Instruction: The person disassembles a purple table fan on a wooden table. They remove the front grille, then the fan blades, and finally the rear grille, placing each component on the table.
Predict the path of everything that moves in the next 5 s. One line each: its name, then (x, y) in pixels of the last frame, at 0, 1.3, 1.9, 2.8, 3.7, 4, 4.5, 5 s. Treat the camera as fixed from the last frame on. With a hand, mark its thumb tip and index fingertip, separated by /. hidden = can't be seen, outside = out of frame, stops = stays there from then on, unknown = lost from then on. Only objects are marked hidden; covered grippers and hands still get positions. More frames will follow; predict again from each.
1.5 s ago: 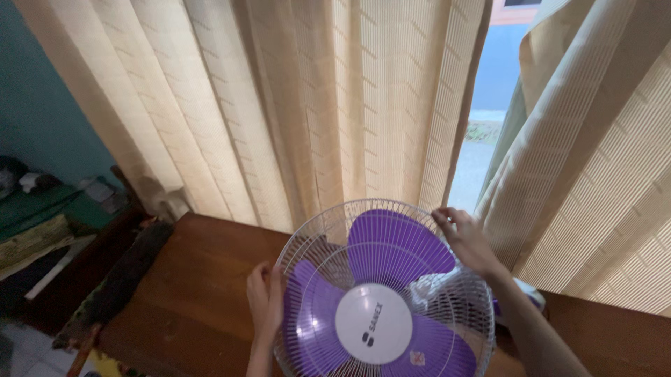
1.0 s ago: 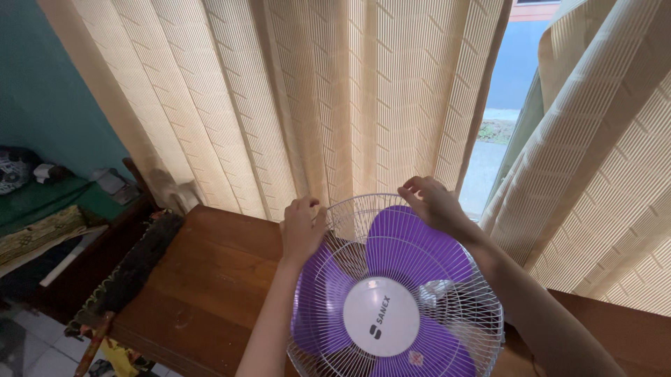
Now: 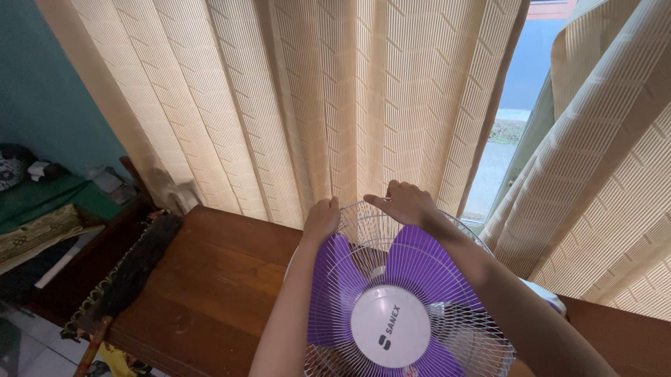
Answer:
left hand: (334, 196)/(335, 216) (328, 193)/(334, 214) (278, 252)/(296, 276) (276, 259)/(289, 282) (286, 251)/(296, 267) (285, 251)/(294, 270) (281, 252)/(286, 271) (273, 317)/(294, 334)
right hand: (366, 199)/(394, 198) (373, 198)/(396, 200) (312, 225)/(331, 211) (290, 248)/(318, 234) (286, 249)/(308, 241) (280, 252)/(301, 243) (278, 254)/(305, 250) (271, 271)/(286, 254)

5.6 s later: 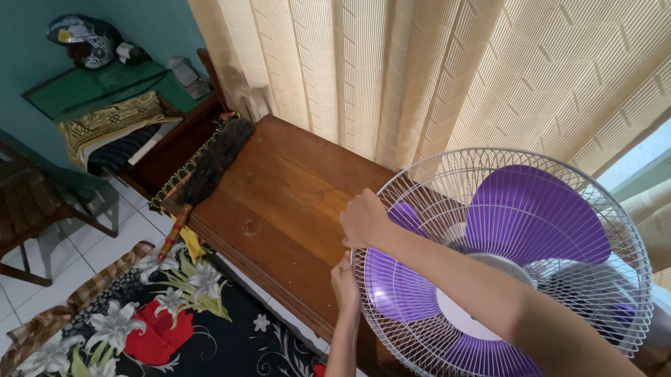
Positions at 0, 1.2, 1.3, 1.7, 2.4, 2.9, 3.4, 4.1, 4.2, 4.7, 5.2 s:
white wire front grille with SANEX badge: (491, 281) (490, 283) (490, 284) (475, 291) (472, 289) (478, 290) (480, 289) (473, 290) (479, 292) stops
left hand: (347, 252)/(364, 265) (347, 255)/(354, 275) (352, 261)/(354, 272) (358, 269)/(346, 266) (657, 207)/(631, 172) (626, 204)/(593, 201) (623, 195)/(602, 194) (566, 141)/(523, 118) (524, 136)/(488, 136) (538, 141)/(501, 157) (537, 139)/(492, 160)
right hand: (347, 243)/(361, 229) (347, 240)/(358, 226) (345, 237)/(356, 225) (396, 191)/(402, 170) (654, 254)/(631, 274) (648, 254)/(628, 272) (650, 253)/(630, 274) (647, 255)/(630, 277) (645, 253)/(628, 276) (646, 254)/(627, 271) (630, 226)/(618, 234)

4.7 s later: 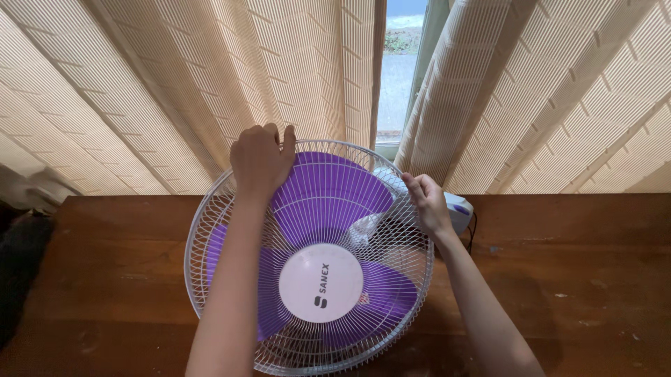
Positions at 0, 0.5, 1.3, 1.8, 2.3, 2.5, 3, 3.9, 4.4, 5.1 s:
white wire front grille with SANEX badge: (317, 272) (317, 272) (320, 275) (313, 276) (312, 277) (314, 280) (323, 288) (275, 309) (174, 319) (11, 290)
left hand: (292, 128)/(275, 152) (293, 125)/(273, 156) (333, 150)/(295, 154) (323, 150)/(287, 154) (309, 145)/(286, 156) (297, 143)/(286, 156) (284, 153)/(274, 168) (99, 329)/(115, 314) outside outside
right hand: (408, 178)/(411, 194) (387, 164)/(390, 171) (384, 156)/(388, 166) (424, 207)/(415, 207) (435, 218)/(426, 213) (436, 214)/(426, 210) (432, 202)/(421, 208) (396, 202)/(392, 219) (271, 171)/(273, 195) (159, 186)/(158, 201)

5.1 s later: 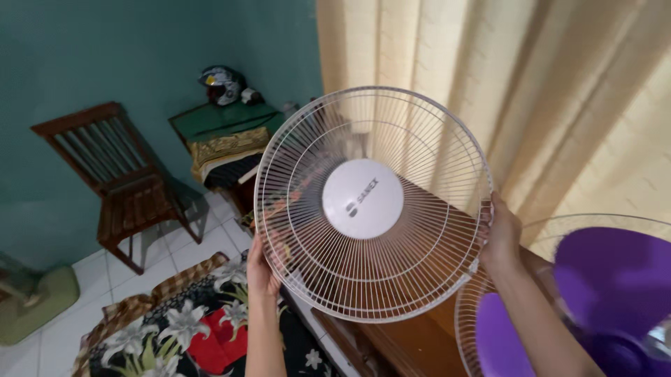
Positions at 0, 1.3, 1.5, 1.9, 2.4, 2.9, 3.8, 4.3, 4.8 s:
white wire front grille with SANEX badge: (367, 201) (372, 211) (370, 215) (367, 221) (383, 229) (374, 227) (385, 238) (390, 237) (394, 241)
left hand: (258, 234)/(267, 220) (279, 213)/(292, 216) (280, 211)/(289, 214) (281, 209)/(288, 214) (302, 230)/(305, 232) (313, 239)/(310, 246) (315, 250)/(312, 254) (322, 253)/(315, 258) (323, 259)/(321, 256)
right hand: (497, 193)/(487, 204) (465, 217)/(455, 221) (456, 217)/(448, 226) (428, 219)/(444, 222) (326, 295)/(319, 236) (334, 301)/(319, 258) (302, 245)/(308, 236) (306, 247)/(312, 236) (308, 250)/(313, 239)

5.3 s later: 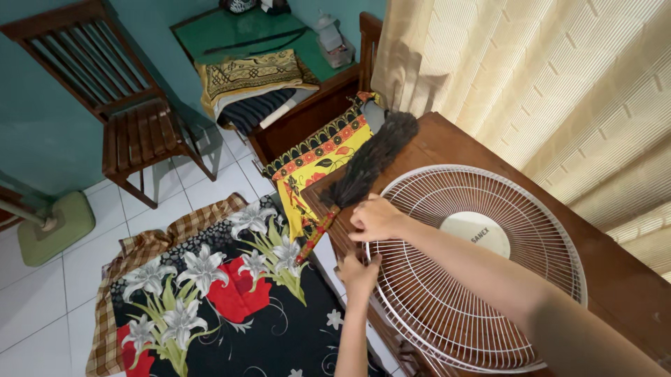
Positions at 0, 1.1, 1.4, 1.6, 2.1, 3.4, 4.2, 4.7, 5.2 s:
white wire front grille with SANEX badge: (475, 258) (452, 242) (446, 238) (453, 229) (445, 251) (343, 274) (458, 237) (470, 241) (460, 233)
white plastic rim ring: hidden (623, 146) (650, 155) outside outside (471, 263) stops
left hand: (379, 256)/(362, 253) (393, 252)/(365, 263) (383, 243)/(370, 247) (373, 227)/(374, 224) (376, 200)/(377, 201) (330, 321)/(313, 337) (463, 325)/(469, 321) (439, 317)/(423, 299) (376, 269)/(367, 252)
right hand: (354, 238)/(370, 230) outside outside outside unknown

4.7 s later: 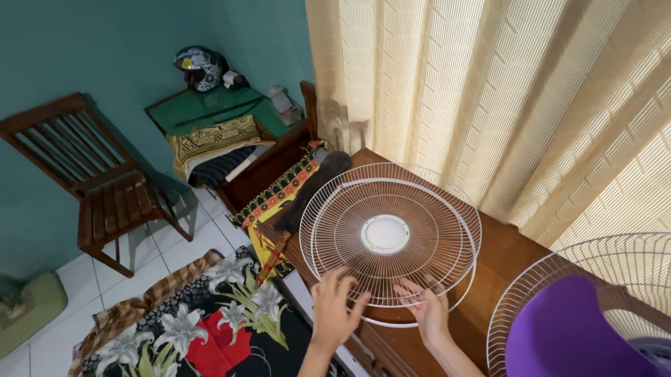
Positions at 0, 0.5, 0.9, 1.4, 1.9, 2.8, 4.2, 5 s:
white wire front grille with SANEX badge: (388, 234) (386, 232) (382, 228) (370, 226) stops
purple three-blade fan propeller: (587, 340) (587, 340) (587, 340) (587, 340) (587, 340) outside outside outside
left hand: (366, 294)/(352, 283) (323, 273)/(314, 260) (330, 278)/(313, 267) (415, 293)/(395, 267) outside/(641, 347) outside/(618, 365) outside/(657, 362) outside/(626, 369)
right hand: (422, 292)/(427, 274) (425, 293)/(432, 271) (421, 289)/(429, 277) (449, 366)/(446, 337) outside outside outside outside

